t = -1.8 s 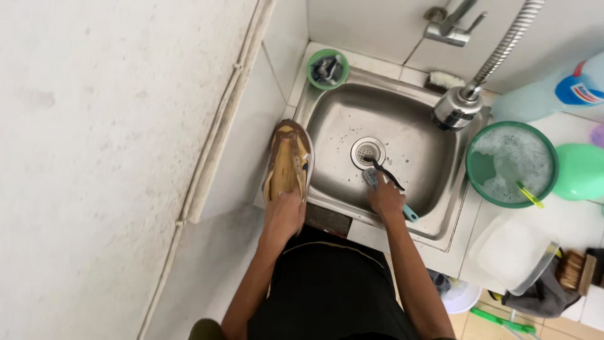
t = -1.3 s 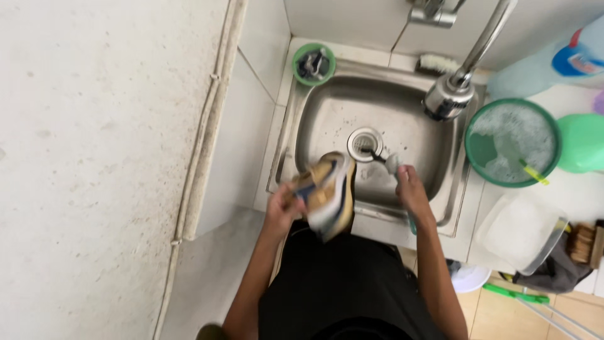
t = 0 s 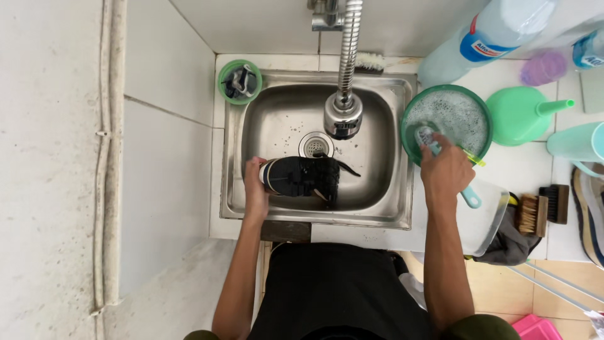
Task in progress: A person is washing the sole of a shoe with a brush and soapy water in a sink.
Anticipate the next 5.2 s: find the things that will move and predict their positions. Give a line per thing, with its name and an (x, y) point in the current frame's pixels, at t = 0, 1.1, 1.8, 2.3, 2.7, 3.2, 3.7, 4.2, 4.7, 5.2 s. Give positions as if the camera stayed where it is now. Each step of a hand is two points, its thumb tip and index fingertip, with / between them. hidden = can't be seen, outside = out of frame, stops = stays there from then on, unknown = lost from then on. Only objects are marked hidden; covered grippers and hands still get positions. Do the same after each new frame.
tan sneaker with black sole: (300, 178) (296, 211) (290, 219) (297, 214) (295, 213) (298, 210) (298, 211) (296, 210) (298, 214) (296, 215)
teal-handled scrub brush: (448, 166) (342, 214) (348, 208) (327, 222) (323, 214) (325, 213) (329, 216) (326, 225) (320, 221) (350, 213)
left hand: (253, 158)/(264, 162) (295, 242)/(277, 200) (287, 249)/(279, 197) (291, 248)/(288, 196) (286, 248)/(286, 196) (287, 242)/(288, 193) (289, 245)/(290, 193) (289, 243)/(286, 192) (289, 247)/(286, 198) (291, 244)/(283, 197)
right hand: (425, 147)/(434, 138) (310, 218)/(319, 202) (322, 206)/(325, 194) (300, 232)/(294, 214) (287, 221)/(280, 208) (287, 227)/(283, 210) (293, 231)/(283, 214) (292, 245)/(285, 228) (286, 240)/(283, 225) (322, 214)/(324, 199)

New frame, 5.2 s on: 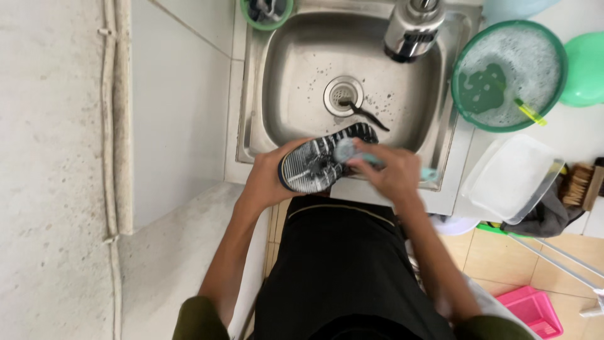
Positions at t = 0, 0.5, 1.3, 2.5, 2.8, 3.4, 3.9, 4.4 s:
teal-handled scrub brush: (385, 163) (372, 179) (358, 166) (381, 161) (391, 154) (382, 170) (385, 176) (378, 153)
left hand: (318, 190)/(314, 136) (320, 193)/(317, 141) (316, 184)/(315, 137) (313, 186)/(309, 136) (313, 187)/(310, 136) (312, 188)/(304, 137) (308, 189)/(299, 139) (306, 191)/(297, 145)
right hand: (352, 162)/(356, 145) (341, 182)/(348, 166) (321, 164)/(330, 148) (356, 151)/(364, 141) (361, 149)/(373, 138) (349, 165)/(358, 152) (353, 170)/(361, 160) (346, 142)/(358, 136)

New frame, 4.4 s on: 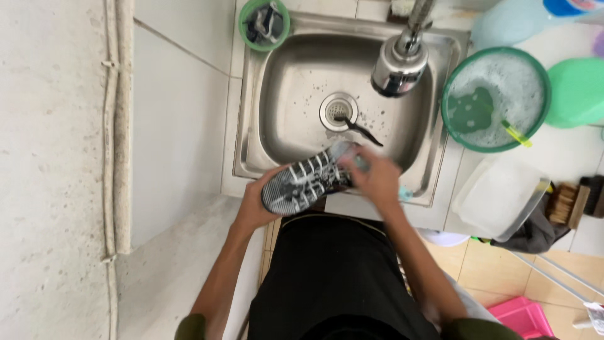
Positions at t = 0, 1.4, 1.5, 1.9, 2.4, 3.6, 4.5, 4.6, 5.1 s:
tan sneaker with black sole: (311, 178) (312, 184) (313, 184) (319, 195) (314, 198) (303, 206) (295, 198) (292, 195) (316, 187)
teal-handled scrub brush: (370, 172) (395, 189) (435, 179) (486, 158) (394, 185) (402, 205) (393, 184) (401, 174) (380, 165)
left hand: (299, 210)/(291, 165) (297, 219)/(278, 180) (295, 219)/(276, 181) (290, 227)/(282, 189) (290, 224)/(278, 189) (282, 235)/(258, 204) (268, 218)/(256, 212) (272, 220)/(255, 201) (289, 213)/(314, 165)
right hand: (339, 160)/(351, 154) (362, 181)/(372, 172) (403, 160)/(417, 153) (467, 128)/(485, 125) (363, 171)/(374, 163) (372, 198)/(379, 187) (362, 172)/(369, 165) (372, 159)/(380, 150) (363, 142)/(362, 131)

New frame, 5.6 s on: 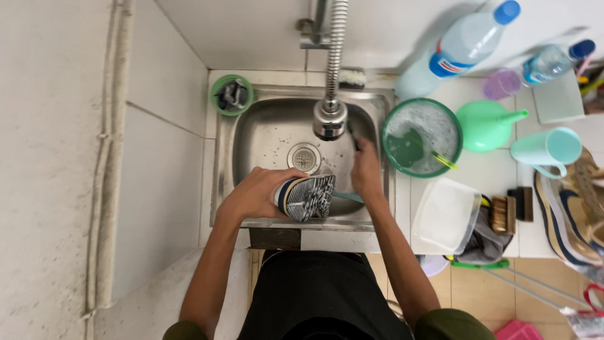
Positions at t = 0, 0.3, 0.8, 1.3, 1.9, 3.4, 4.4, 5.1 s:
tan sneaker with black sole: (306, 197) (319, 185) (308, 195) (297, 184) (298, 183) (277, 191) (274, 188) (273, 183)
small black brush: (356, 142) (409, 161) (361, 178) (335, 179) (334, 163) (319, 174) (315, 158) (329, 144)
left hand: (289, 221)/(309, 181) (300, 202)/(325, 169) (292, 210)/(315, 181) (287, 202)/(300, 165) (281, 195)/(299, 166) (272, 205)/(279, 174) (266, 204)/(274, 171) (263, 205)/(267, 168)
right hand: (359, 152)/(359, 140) (409, 167)/(407, 159) (349, 160)/(361, 185) (314, 175)/(318, 189) (319, 154)/(325, 171) (300, 169)/(306, 183) (303, 150)/(307, 166) (321, 130)/(325, 147)

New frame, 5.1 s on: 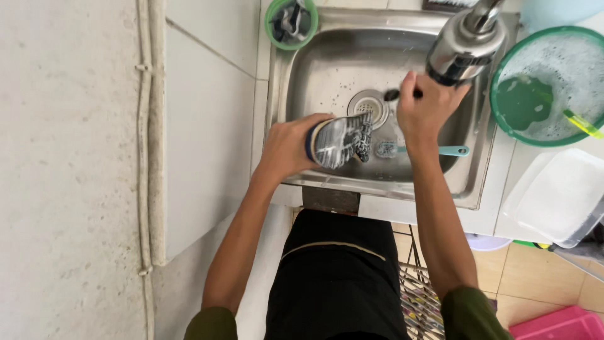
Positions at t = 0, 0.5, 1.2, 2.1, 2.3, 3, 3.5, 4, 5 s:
tan sneaker with black sole: (340, 140) (333, 142) (328, 152) (328, 151) (331, 153) stops
small black brush: (420, 93) (352, 183) (359, 163) (350, 188) (363, 161) (382, 156) (363, 146) (358, 162) (364, 181)
left hand: (325, 165)/(334, 120) (325, 166)/(322, 128) (321, 175)/(319, 136) (311, 170)/(316, 135) (314, 173)/(322, 138) (321, 171)/(320, 135) (321, 171)/(324, 138) (316, 174)/(320, 144) (314, 172)/(318, 140)
right hand: (411, 72)/(412, 96) (344, 178)/(336, 160) (343, 157)/(336, 141) (341, 182)/(333, 163) (347, 154)/(341, 136) (367, 148)/(361, 132) (351, 137)/(343, 121) (350, 152)/(341, 135) (352, 170)/(345, 156)

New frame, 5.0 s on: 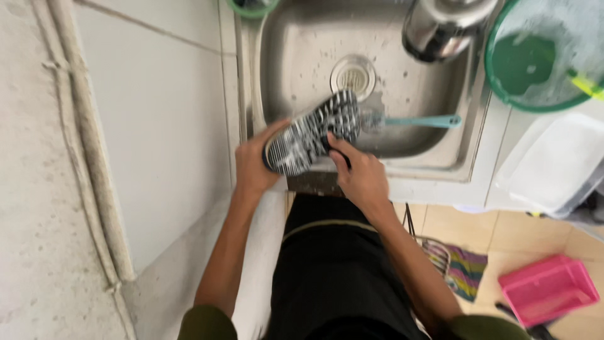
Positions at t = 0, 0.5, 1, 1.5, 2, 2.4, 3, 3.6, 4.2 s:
tan sneaker with black sole: (311, 134) (314, 127) (310, 134) (313, 132) (313, 134) (313, 133) (318, 139) (317, 141) (306, 176)
small black brush: (346, 161) (361, 153) (357, 123) (360, 155) (351, 127) (352, 140) (369, 111) (372, 163) (362, 150)
left hand: (293, 155)/(292, 121) (295, 154)/(291, 113) (297, 154)/(292, 119) (297, 156)/(291, 121) (300, 155)/(294, 120) (298, 155)/(290, 121) (303, 159)/(299, 126) (300, 165)/(295, 129) (290, 199)/(277, 176)
right hand: (333, 151)/(324, 135) (343, 147)/(338, 131) (338, 118)/(335, 100) (348, 148)/(343, 137) (344, 117)/(340, 100) (341, 132)/(336, 114) (355, 110)/(350, 95) (361, 158)/(356, 146) (355, 142)/(349, 123)

